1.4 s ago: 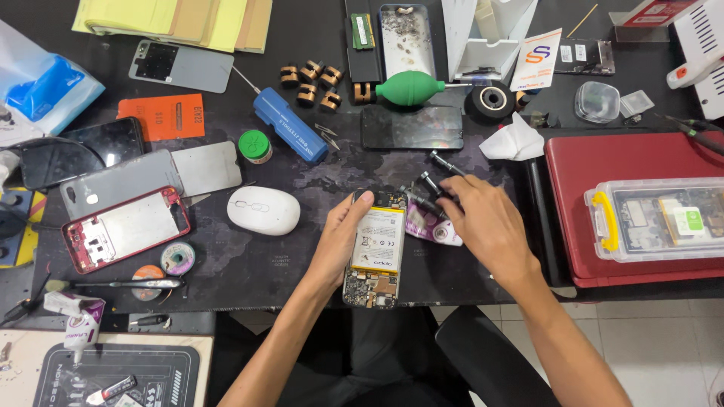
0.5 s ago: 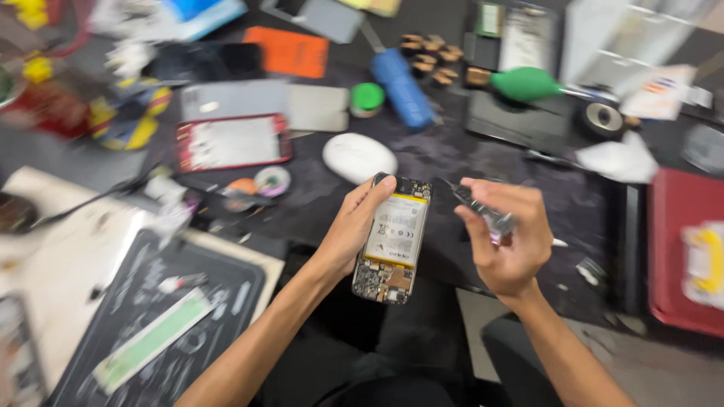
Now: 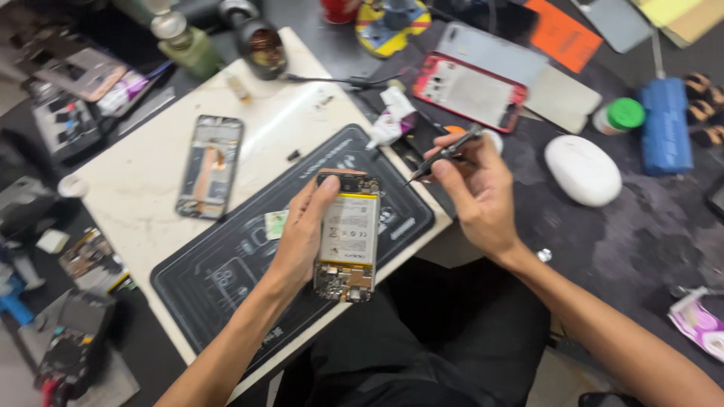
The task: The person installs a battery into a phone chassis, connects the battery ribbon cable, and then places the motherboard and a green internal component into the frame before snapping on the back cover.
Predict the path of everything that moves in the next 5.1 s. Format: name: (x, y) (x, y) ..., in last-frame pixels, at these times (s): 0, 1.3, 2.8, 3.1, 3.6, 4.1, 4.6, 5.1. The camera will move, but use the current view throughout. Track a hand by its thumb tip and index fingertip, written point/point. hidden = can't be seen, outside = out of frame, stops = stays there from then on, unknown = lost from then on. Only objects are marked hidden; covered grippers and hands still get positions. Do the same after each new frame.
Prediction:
open phone chassis with battery: (347, 237) (216, 239) (214, 239) (214, 242) (214, 242) (215, 242) (222, 247) (245, 265)
black precision screwdriver: (446, 153) (305, 187) (287, 221) (283, 225) (291, 209) (275, 198) (276, 190) (283, 174)
green and white screw tray: (278, 224) (323, 215) (269, 221) (259, 223) (253, 221) (222, 207) stops
left hand: (333, 181)/(359, 180) (176, 197)/(207, 193) (173, 202)/(200, 192) (172, 203)/(201, 196) (174, 204)/(201, 196) (176, 203)/(205, 195) (188, 204)/(196, 179) (257, 239)/(264, 228)
right hand: (437, 166)/(440, 142) (303, 216)/(313, 185) (288, 232)/(268, 216) (286, 236)/(269, 224) (285, 230)/(285, 214) (274, 208)/(266, 196) (275, 198)/(266, 185) (282, 181)/(280, 164)

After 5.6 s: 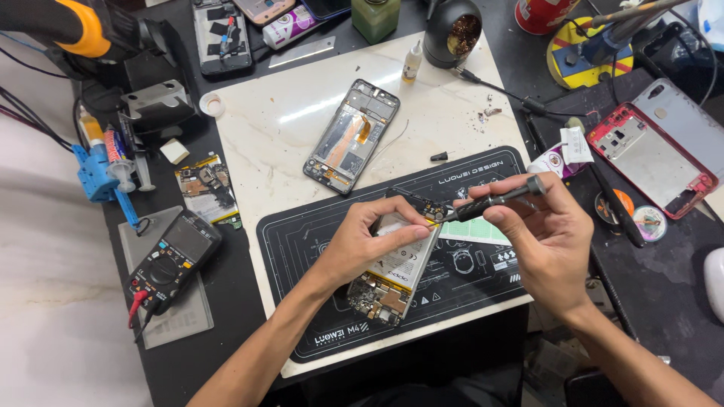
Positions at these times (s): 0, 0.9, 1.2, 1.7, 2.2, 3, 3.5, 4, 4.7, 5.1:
open phone chassis with battery: (397, 258) (405, 253) (405, 259) (403, 262) (404, 261) (403, 262) (403, 261) (409, 253) (403, 257) (412, 157)
black precision screwdriver: (493, 200) (471, 174) (462, 186) (446, 196) (440, 196) (451, 197) (441, 199) (501, 143) (488, 187) (488, 187)
left hand: (422, 236)/(424, 235) (416, 206)/(425, 163) (418, 209)/(432, 173) (420, 212)/(433, 176) (422, 213)/(435, 179) (419, 213)/(433, 180) (423, 212)/(434, 179) (421, 204)/(433, 164) (413, 200)/(421, 159) (324, 167)/(393, 153)
right hand: (490, 212)/(493, 192) (465, 190)/(516, 149) (453, 205)/(485, 178) (439, 220)/(462, 194) (447, 209)/(458, 193) (439, 200)/(468, 187) (433, 218)/(454, 201) (493, 155)/(498, 134) (422, 219)/(422, 208) (455, 183)/(453, 164)

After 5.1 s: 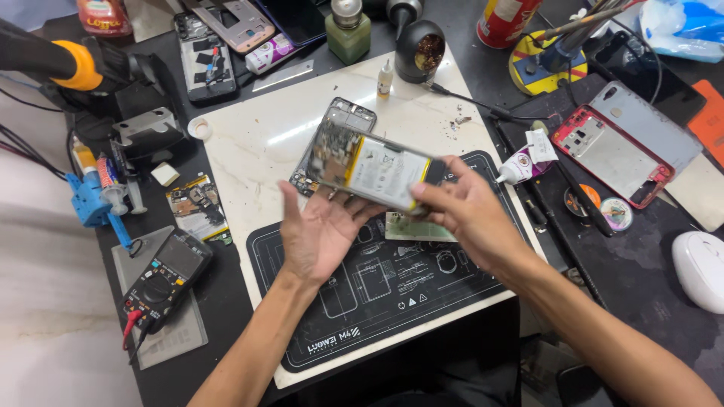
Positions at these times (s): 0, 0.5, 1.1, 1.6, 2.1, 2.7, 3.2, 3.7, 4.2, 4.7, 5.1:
open phone chassis with battery: (376, 167) (373, 207) (394, 220) (397, 234) (393, 231) (356, 212) (293, 180) (381, 235) (390, 249) (383, 262) (385, 264)
white and purple glue tube: (526, 159) (526, 159) (429, 230) (412, 235) (429, 228) (378, 209) (284, 186) (356, 249) (357, 259) (355, 265) (355, 268)
small black glue cap: (410, 166) (410, 166) (410, 166) (410, 166) (410, 166) (410, 166) (410, 166) (392, 165) (407, 193) (402, 227) (396, 234)
left hand: (292, 186)/(358, 167) (369, 210)/(332, 149) (387, 234)/(405, 222) (389, 241)/(404, 250) (379, 235)/(394, 249) (331, 213)/(355, 227) (262, 180)/(293, 188) (370, 252)/(381, 260) (387, 270)/(397, 267) (389, 282)/(404, 260) (388, 289)/(403, 272)
right hand: (417, 187)/(416, 170) (498, 196)/(486, 146) (397, 233)/(423, 215) (556, 162)/(559, 154) (560, 216)/(578, 193) (526, 208)/(529, 185) (489, 213)/(490, 198) (424, 182)/(392, 156) (423, 208)/(415, 185) (413, 233)/(404, 215) (409, 240)/(400, 221)

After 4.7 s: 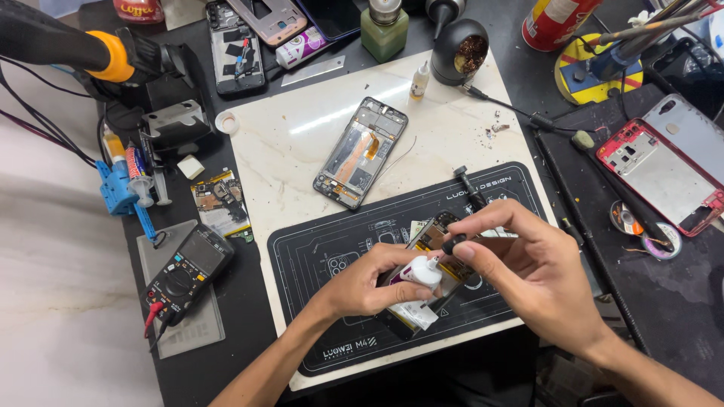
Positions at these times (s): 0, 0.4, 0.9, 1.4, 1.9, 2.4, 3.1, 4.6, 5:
open phone chassis with battery: (423, 275) (425, 277) (425, 278) (427, 280) (430, 281) (422, 287) (426, 266) (475, 197) (476, 199)
white and purple glue tube: (415, 286) (414, 290) (414, 291) (415, 291) (417, 292) (408, 283) (454, 274) (554, 175) (554, 175)
small black glue cap: (454, 244) (448, 251) (447, 253) (446, 254) (439, 264) (440, 270) hidden hidden hidden
red phone back frame: (661, 176) (661, 176) (661, 176) (661, 176) (661, 176) (661, 176) (661, 176) (653, 190) (710, 174)
left hand: (428, 297)/(445, 275) (426, 303)/(442, 287) (426, 308)/(441, 291) (427, 306)/(442, 290) (427, 304)/(440, 292) (424, 304)/(434, 297) (427, 271)/(443, 272) (478, 188)/(487, 160) (438, 170)/(500, 171)
right hand: (465, 252)/(456, 231) (460, 259)/(451, 238) (459, 262)/(451, 241) (459, 262)/(451, 241) (451, 272)/(439, 251) (447, 287)/(453, 264) (499, 242)/(501, 254) (643, 205)/(698, 171) outside

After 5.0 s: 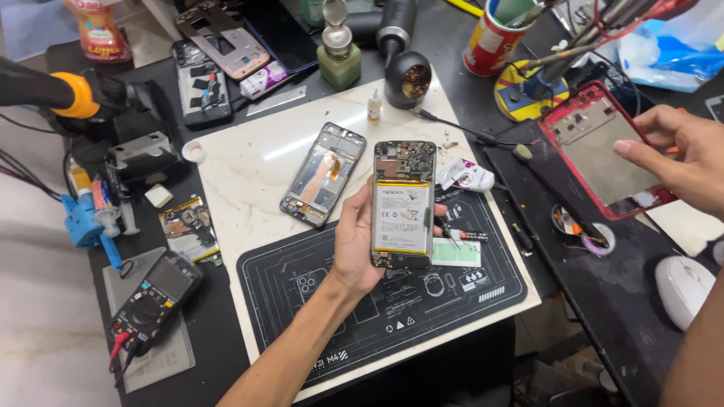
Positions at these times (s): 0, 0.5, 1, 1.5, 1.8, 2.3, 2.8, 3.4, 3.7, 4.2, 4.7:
open phone chassis with battery: (404, 205) (408, 207) (408, 208) (418, 216) (419, 218) (412, 215) (416, 209) (424, 213) (419, 209) (413, 213) (406, 210)
red phone back frame: (606, 150) (510, 132) (493, 122) (472, 126) (465, 129) (461, 132) (467, 126) (454, 141) (444, 138) (473, 130) (479, 136)
left hand: (364, 184)/(420, 176) (373, 189)/(423, 173) (369, 190)/(422, 177) (383, 202)/(428, 183) (387, 202)/(424, 182) (381, 202)/(418, 178) (424, 232)/(416, 177) (429, 241)/(418, 181) (419, 221)/(412, 175) (393, 197)/(408, 179) (416, 215)/(402, 179)
right hand: (622, 148)/(624, 138) (553, 122)/(506, 117) (546, 113)/(478, 116) (445, 192)/(477, 107) (439, 194)/(474, 108) (440, 194)/(473, 113) (451, 175)/(472, 115) (425, 208)/(461, 122) (423, 197)/(453, 127) (478, 153)/(485, 103) (496, 149)/(484, 109)

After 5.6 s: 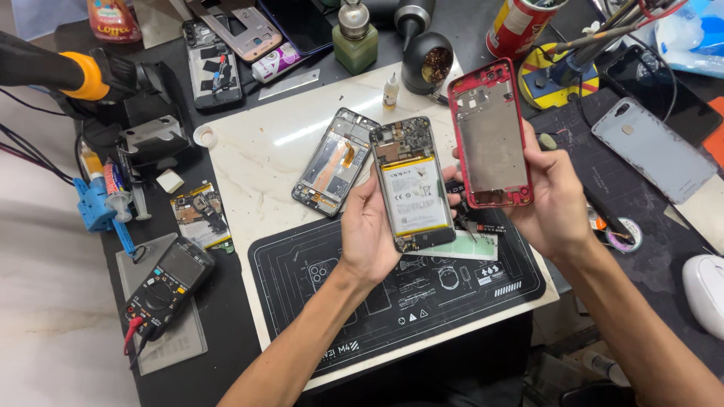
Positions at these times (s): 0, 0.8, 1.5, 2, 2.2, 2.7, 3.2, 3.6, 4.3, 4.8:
open phone chassis with battery: (413, 184) (406, 178) (390, 188) (388, 184) (417, 166) (425, 185) (402, 221) (405, 219) (403, 200) (405, 198)
red phone back frame: (491, 135) (420, 168) (394, 181) (390, 179) (419, 161) (424, 176) (402, 217) (404, 214) (402, 192) (404, 189)
left hand: (375, 174)/(429, 156) (401, 193)/(389, 141) (387, 192)/(348, 132) (369, 184)/(342, 139) (374, 182)/(348, 142) (372, 198)/(381, 180) (382, 229)/(397, 209) (377, 228)/(390, 205) (365, 219)/(369, 202) (363, 217)/(364, 204)
right hand: (531, 146)/(491, 109) (419, 224)/(422, 152) (395, 255)/(399, 168) (425, 211)/(403, 174) (463, 189)/(443, 161) (471, 187)/(447, 174) (423, 225)/(416, 205) (425, 225)/(419, 197) (442, 203)/(441, 170) (448, 195)/(449, 163)

